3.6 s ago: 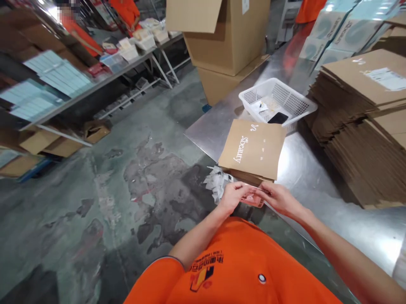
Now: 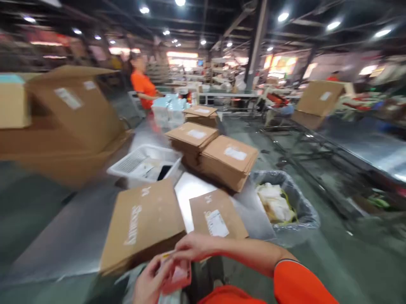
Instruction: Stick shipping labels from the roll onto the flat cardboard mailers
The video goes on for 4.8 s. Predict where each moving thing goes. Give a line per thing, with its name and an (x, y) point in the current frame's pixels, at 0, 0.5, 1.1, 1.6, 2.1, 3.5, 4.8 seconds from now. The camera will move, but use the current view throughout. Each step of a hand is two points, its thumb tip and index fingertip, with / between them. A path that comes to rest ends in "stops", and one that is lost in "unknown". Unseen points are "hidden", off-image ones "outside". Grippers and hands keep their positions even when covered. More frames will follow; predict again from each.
strip of shipping labels: (176, 272) (145, 253) (106, 249) (169, 251) (154, 254) (170, 250) (109, 258)
flat cardboard mailer with script logo: (143, 220) (143, 220) (143, 220) (211, 211) (193, 214) hidden hidden
flat cardboard mailer with script logo: hidden hidden hidden (133, 211) (133, 211) (212, 210) (191, 210)
left hand: (178, 252)/(177, 256) (147, 262)/(150, 262) (101, 256)/(110, 248) (165, 259)/(171, 266) (151, 245)/(151, 247) (167, 258)/(174, 266) (100, 271)/(107, 268)
right hand: (176, 257)/(182, 258) (138, 209)/(143, 208) (132, 231)/(130, 220) (223, 210)/(228, 203) (151, 242)/(159, 244) (225, 208)/(227, 202) (126, 241)/(122, 228)

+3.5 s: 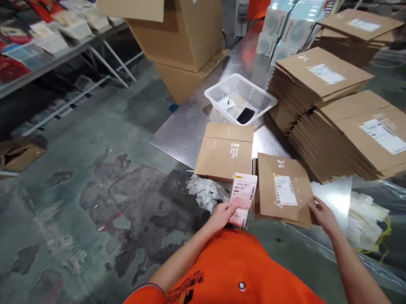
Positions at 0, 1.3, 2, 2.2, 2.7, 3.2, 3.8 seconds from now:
strip of shipping labels: (242, 199) (199, 170) (244, 200) (247, 203) (223, 185) (197, 181) (241, 204)
flat cardboard mailer with script logo: (284, 188) (275, 181) hidden hidden hidden hidden hidden
flat cardboard mailer: (225, 152) (225, 152) (282, 191) (285, 186) (285, 186) (285, 186) hidden
flat cardboard mailer: hidden hidden (226, 150) (226, 150) (226, 150) (226, 150) (290, 189)
left hand: (239, 205)/(240, 212) (194, 176)/(197, 176) (241, 206)/(241, 210) (242, 209)/(242, 208) (221, 186)/(218, 191) (197, 187)/(200, 189) (241, 211)/(238, 217)
right hand: (304, 199)/(307, 193) (210, 166)/(209, 154) (296, 199)/(303, 189) (259, 191)/(260, 180) (225, 161)/(227, 165) (213, 160)/(214, 149) (311, 197)/(310, 192)

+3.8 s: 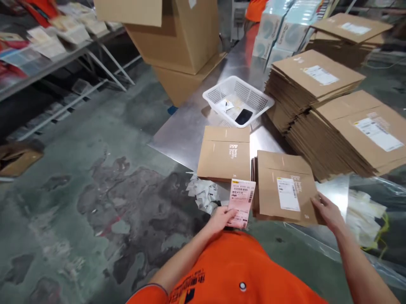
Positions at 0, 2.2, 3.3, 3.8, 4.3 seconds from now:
strip of shipping labels: (240, 203) (252, 206) (217, 183) (200, 170) (240, 198)
flat cardboard mailer: (225, 153) hidden (275, 181) (275, 181) hidden
flat cardboard mailer: hidden (224, 152) (224, 152) (224, 152) (281, 175)
left hand: (240, 211)/(237, 216) (251, 214)/(252, 217) (218, 190)/(217, 191) (197, 177)/(199, 179) (237, 204)/(236, 209)

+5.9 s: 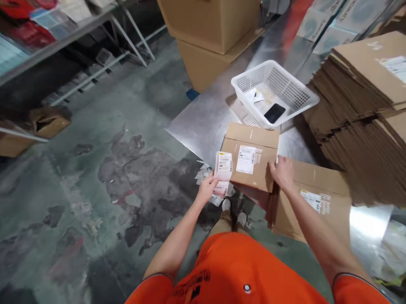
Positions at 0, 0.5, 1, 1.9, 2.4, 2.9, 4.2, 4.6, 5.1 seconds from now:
strip of shipping labels: (222, 173) (277, 224) (256, 217) (237, 203) (220, 170) (222, 183) (231, 209) (223, 172) (217, 180)
flat cardboard mailer: (250, 156) (315, 198) (312, 200) (312, 200) (312, 200) (312, 200) hidden hidden hidden
flat cardboard mailer: hidden (248, 158) (248, 158) (248, 158) (248, 158) hidden (320, 207) stops
left hand: (219, 179)/(222, 178) (271, 230)/(271, 233) (257, 212)/(253, 204) (235, 211)/(233, 210) (216, 177)/(218, 178) (221, 195)/(221, 197) (226, 211)/(225, 213) (217, 177)/(219, 177) (217, 186)/(218, 187)
right hand: (261, 164)/(265, 157) (345, 220)/(351, 211) (261, 209)/(262, 213) (247, 153)/(249, 148) (239, 180)/(240, 169) unknown

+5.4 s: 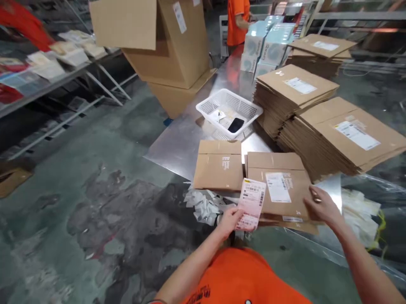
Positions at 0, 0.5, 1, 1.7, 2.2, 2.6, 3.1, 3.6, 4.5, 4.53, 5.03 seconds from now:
strip of shipping labels: (251, 204) (230, 204) (214, 201) (194, 181) (259, 203) (242, 211) (214, 197) (194, 188) (255, 203) (255, 206) (216, 206)
flat cardboard mailer: (279, 185) (290, 186) (290, 186) (290, 186) hidden hidden hidden hidden hidden hidden hidden
flat cardboard mailer: (219, 165) (219, 165) (219, 165) (218, 164) (281, 181) (288, 185) (288, 185) (288, 185) hidden hidden hidden
flat cardboard mailer: hidden hidden hidden hidden (219, 166) (219, 166) (219, 166) (219, 166) (283, 186) stops
left hand: (244, 209)/(244, 214) (229, 199)/(227, 194) (213, 206)/(213, 209) (192, 185)/(193, 185) (253, 210)/(253, 211) (240, 210)/(237, 200) (215, 202)/(214, 205) (193, 193)/(194, 195) (255, 210)/(253, 211) (255, 212)/(254, 213) (215, 199)/(213, 202)
right hand: (299, 191)/(302, 180) (230, 195)/(233, 200) (214, 161)/(217, 153) (228, 177)/(232, 170) (301, 198)/(307, 186) (240, 195)/(242, 199) (216, 165)/(218, 164) (206, 178)/(206, 167) (300, 197)/(308, 183) (296, 198)/(304, 181) (217, 200)/(224, 204)

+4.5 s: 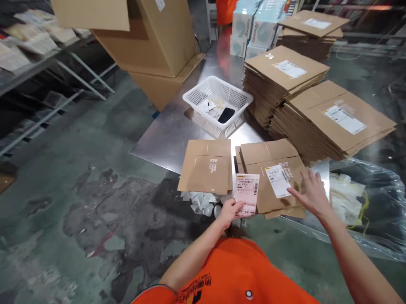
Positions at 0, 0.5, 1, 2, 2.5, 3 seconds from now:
strip of shipping labels: (246, 194) (207, 198) (189, 215) (221, 194) (210, 198) (199, 196)
flat cardboard mailer: (206, 166) (206, 166) (206, 166) (269, 166) (278, 170) (278, 170)
left hand: (246, 200)/(246, 201) (206, 191)/(204, 194) (186, 217)/(188, 221) (214, 201)/(218, 203) (210, 195)/(209, 186) (197, 205)/(197, 205)
right hand: (286, 184)/(294, 168) (207, 192)/(215, 195) (199, 162)/(206, 152) (288, 170)/(296, 160) (209, 186)/(217, 190) (202, 160)/(206, 154)

